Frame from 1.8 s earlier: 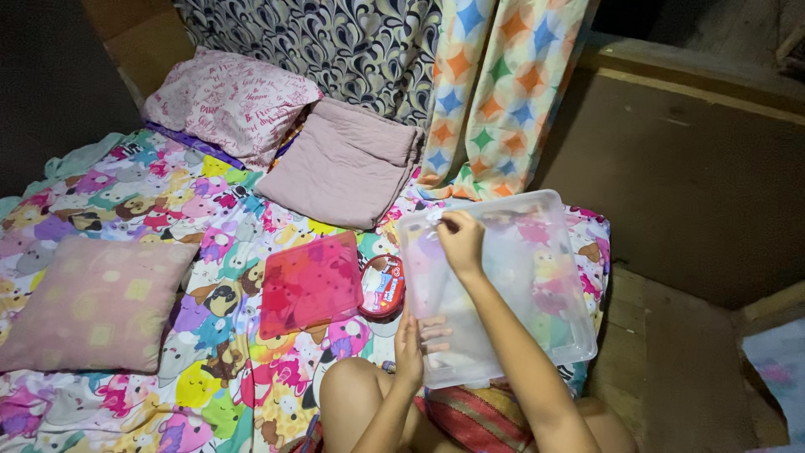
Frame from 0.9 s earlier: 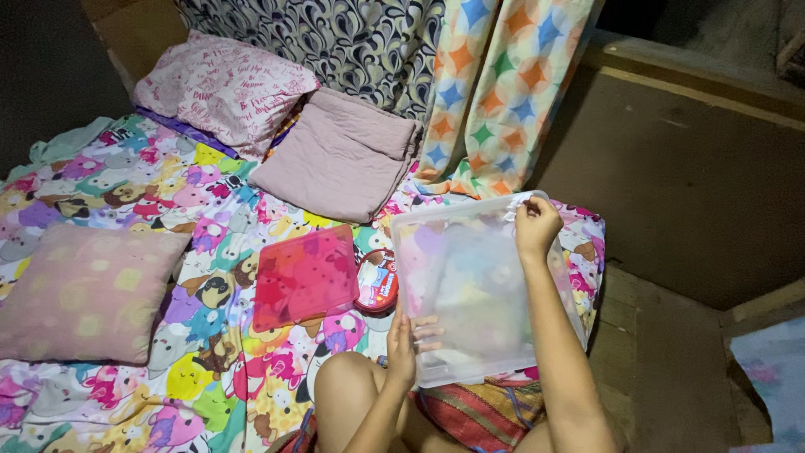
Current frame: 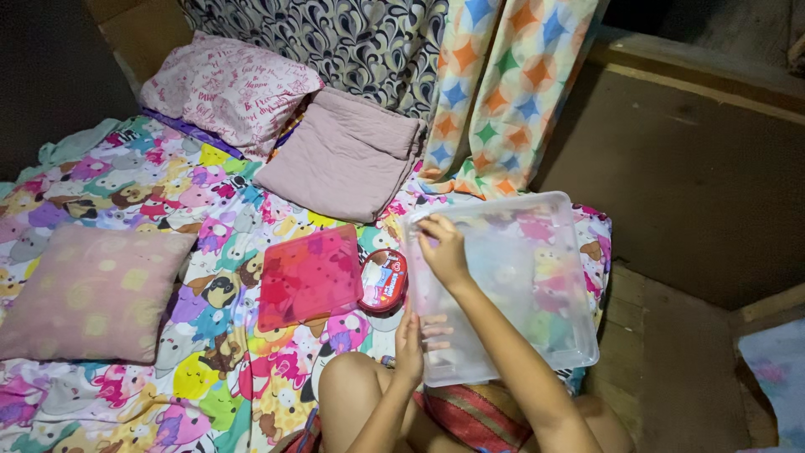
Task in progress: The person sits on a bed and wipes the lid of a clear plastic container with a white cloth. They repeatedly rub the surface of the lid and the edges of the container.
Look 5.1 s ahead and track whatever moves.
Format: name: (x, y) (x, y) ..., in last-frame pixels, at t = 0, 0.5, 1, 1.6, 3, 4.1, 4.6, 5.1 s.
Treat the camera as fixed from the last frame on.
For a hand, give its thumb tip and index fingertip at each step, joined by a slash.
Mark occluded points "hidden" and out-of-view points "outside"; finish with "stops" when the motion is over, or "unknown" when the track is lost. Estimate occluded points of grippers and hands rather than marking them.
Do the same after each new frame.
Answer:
clear plastic lid: (501, 288) (499, 289) (488, 285) (485, 290) (490, 293) (482, 292) (488, 293) (499, 299)
small white cloth: (419, 228) (419, 225) (454, 215) (512, 209) (446, 226) (505, 213) (445, 223) (421, 232)
right hand: (421, 234)/(420, 222) (421, 239)/(420, 225) (450, 229)/(454, 215) (503, 216)/(509, 206) (443, 235)/(444, 219) (489, 226)/(505, 209) (437, 242)/(443, 217) (417, 252)/(420, 228)

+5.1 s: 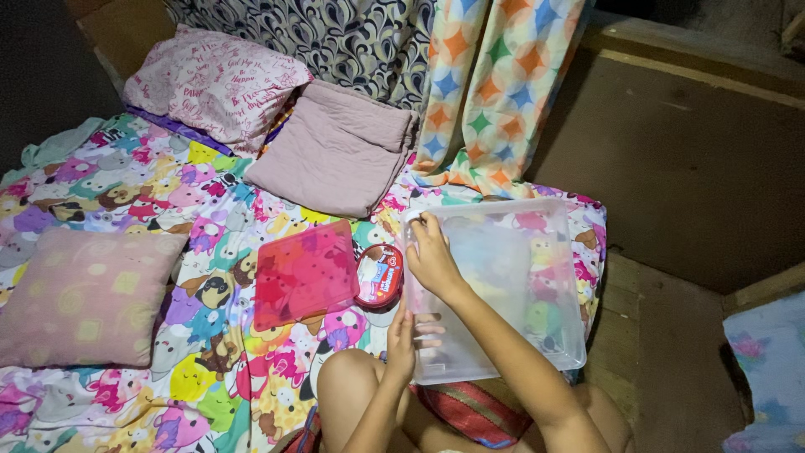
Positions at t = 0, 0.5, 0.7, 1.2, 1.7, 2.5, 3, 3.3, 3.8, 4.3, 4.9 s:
clear plastic lid: (493, 291) (488, 289) (483, 285) (475, 283) (475, 283) (488, 285) (486, 289) (482, 286) (468, 280) (467, 281) (462, 275)
small white cloth: (414, 225) (436, 218) (455, 212) (505, 199) (511, 200) (416, 218) (419, 223) (440, 217) (512, 194) (518, 194) (519, 202)
left hand: (408, 311)/(409, 292) (403, 312)/(402, 290) (398, 307)/(410, 298) (391, 311)/(390, 289) (392, 311)/(392, 290) (399, 311)/(404, 291) (403, 314)/(400, 291) (397, 313)/(397, 291) (388, 311)/(387, 289) (388, 312)/(383, 288) (406, 320)/(395, 289)
right hand: (410, 246)/(412, 221) (434, 237)/(435, 216) (451, 229)/(455, 209) (493, 213)/(504, 195) (495, 216)/(511, 194) (412, 245)/(418, 214) (418, 246)/(421, 219) (438, 238)/(442, 212) (500, 211)/(512, 190) (508, 215)/(517, 196) (517, 224)/(520, 209)

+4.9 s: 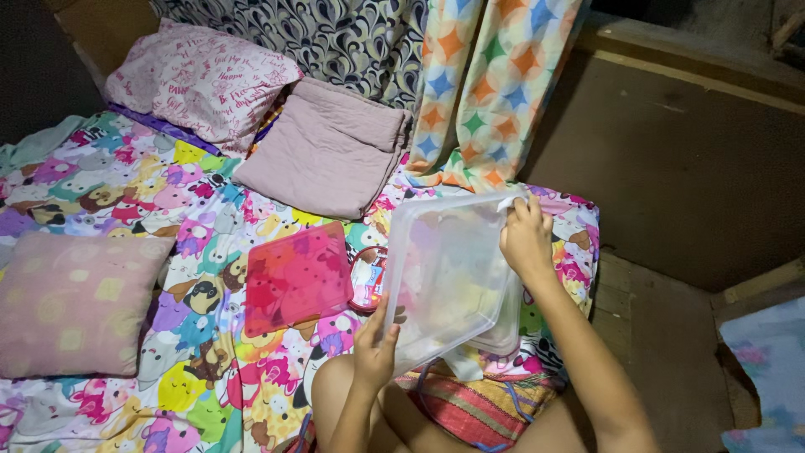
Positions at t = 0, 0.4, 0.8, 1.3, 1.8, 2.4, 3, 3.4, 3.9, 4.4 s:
clear plastic lid: (453, 278) (450, 276) (443, 272) (438, 269) (442, 268) (447, 280) (438, 279) (431, 276) (420, 269) (429, 271)
small white cloth: (509, 204) (495, 226) (478, 257) (473, 288) (479, 262) (497, 205) (484, 212) (468, 253) (462, 284) (474, 249)
left hand: (397, 325)/(385, 294) (398, 325)/(387, 295) (392, 324)/(378, 292) (386, 323)/(371, 291) (389, 325)/(375, 293) (392, 331)/(380, 299) (387, 331)/(374, 300) (379, 329)/(365, 298) (372, 328)/(354, 297) (377, 331)/(362, 299)
right hand: (508, 226)/(511, 211) (496, 249)/(498, 241) (482, 279)/(481, 269) (476, 309)/(475, 303) (481, 284)/(482, 274) (497, 239)/(501, 221) (487, 245)/(488, 222) (476, 283)/(473, 260) (469, 308)/(465, 290) (481, 276)/(478, 253)

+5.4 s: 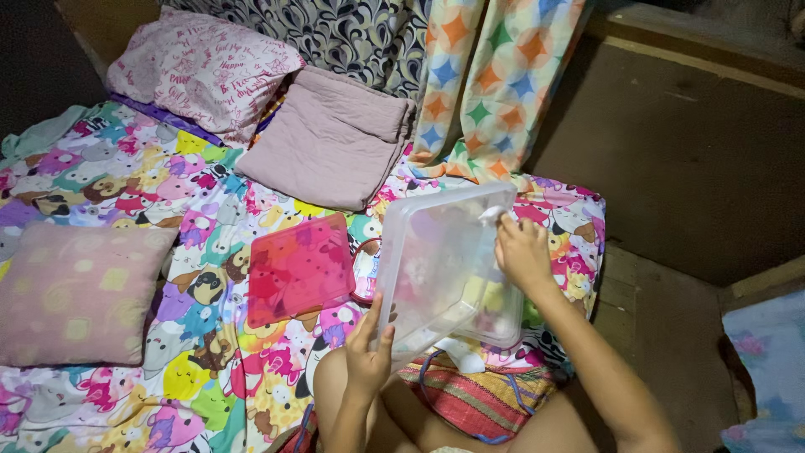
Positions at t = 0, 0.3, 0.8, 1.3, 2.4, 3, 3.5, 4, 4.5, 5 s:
clear plastic lid: (445, 271) (435, 268) (418, 262) (419, 260) (450, 279) (432, 271) (417, 265) (414, 266) (429, 261) (438, 263)
small white cloth: (492, 215) (476, 247) (467, 281) (472, 268) (512, 202) (481, 269) (482, 289) (486, 295) (507, 281) (512, 274)
left hand: (391, 326)/(377, 294) (384, 323)/(370, 293) (368, 319)/(351, 290) (370, 319)/(354, 290) (389, 326)/(375, 295) (375, 322)/(362, 293) (362, 319)/(346, 291) (355, 310)/(342, 288) (353, 286)/(364, 275) (356, 286)/(367, 275)
right hand: (498, 243)/(501, 226) (485, 273)/(483, 254) (477, 303)/(472, 287) (476, 287)/(479, 277) (509, 233)/(516, 209) (490, 294)/(487, 274) (489, 305)/(486, 293) (487, 318)/(489, 308) (501, 314)/(516, 294) (506, 304)/(525, 286)

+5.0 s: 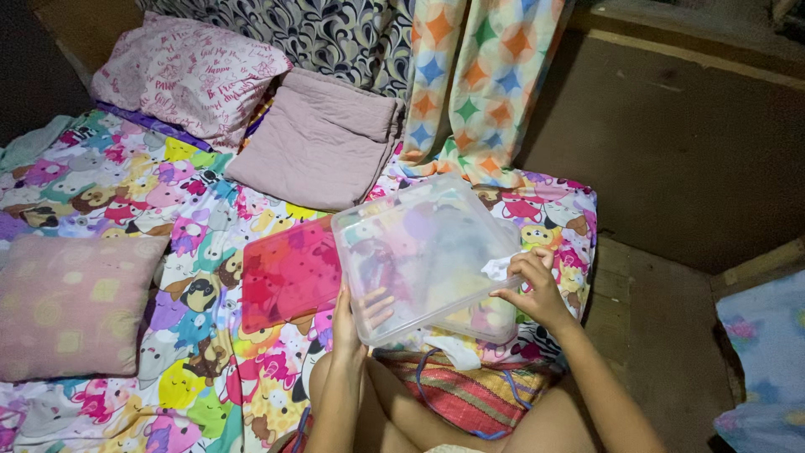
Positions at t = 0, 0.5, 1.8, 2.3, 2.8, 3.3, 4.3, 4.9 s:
clear plastic lid: (424, 260) (435, 272) (443, 289) (446, 285) (455, 280) (455, 279) (442, 270) (436, 276)
small white cloth: (497, 268) (502, 264) (537, 241) (467, 258) (403, 298) (394, 303) (434, 261) (471, 224)
left hand: (343, 287)/(354, 276) (333, 294)/(340, 263) (351, 300)/(361, 318) (349, 298)/(359, 318) (365, 300)/(376, 313) (364, 300)/(378, 301) (357, 296)/(370, 295) (354, 301)/(366, 300)
right hand: (492, 299)/(510, 280) (495, 289)/(513, 270) (530, 239)/(531, 239) (471, 275)/(469, 259) (397, 323)/(388, 304) (405, 326)/(397, 299) (446, 277)/(435, 266) (479, 244)/(477, 234)

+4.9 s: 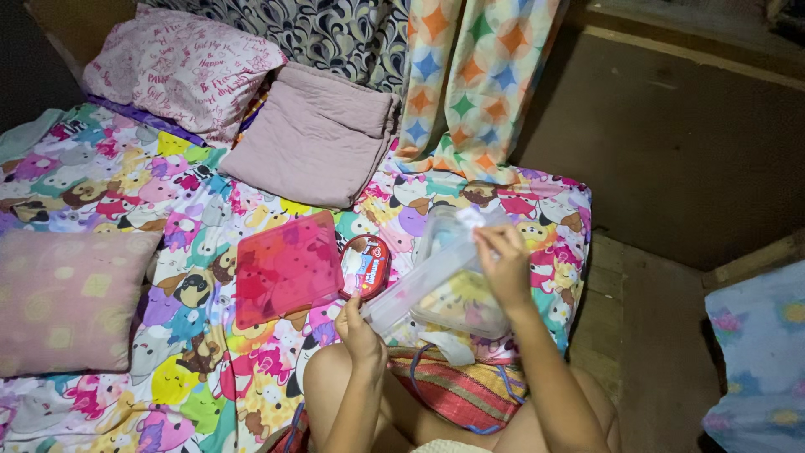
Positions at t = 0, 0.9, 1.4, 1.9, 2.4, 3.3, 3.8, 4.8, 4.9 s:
small white cloth: (472, 219) (372, 302) (416, 271) (514, 243) (461, 251) (379, 309) (482, 243) (454, 270) (440, 282)
left hand: (354, 297)/(365, 296) (353, 298)/(368, 298) (351, 298)/(363, 311) (347, 300)/(357, 318) (351, 300)/(363, 309) (351, 303)/(363, 309) (347, 303)/(356, 315) (351, 304)/(363, 319) (353, 302)/(363, 319)
right hand: (479, 240)/(477, 229) (388, 325)/(380, 309) (432, 289)/(427, 277) (505, 233)/(503, 224) (462, 260)/(459, 251) (395, 321)/(391, 304) (481, 250)/(479, 240) (448, 274)/(452, 262) (433, 287)/(440, 274)

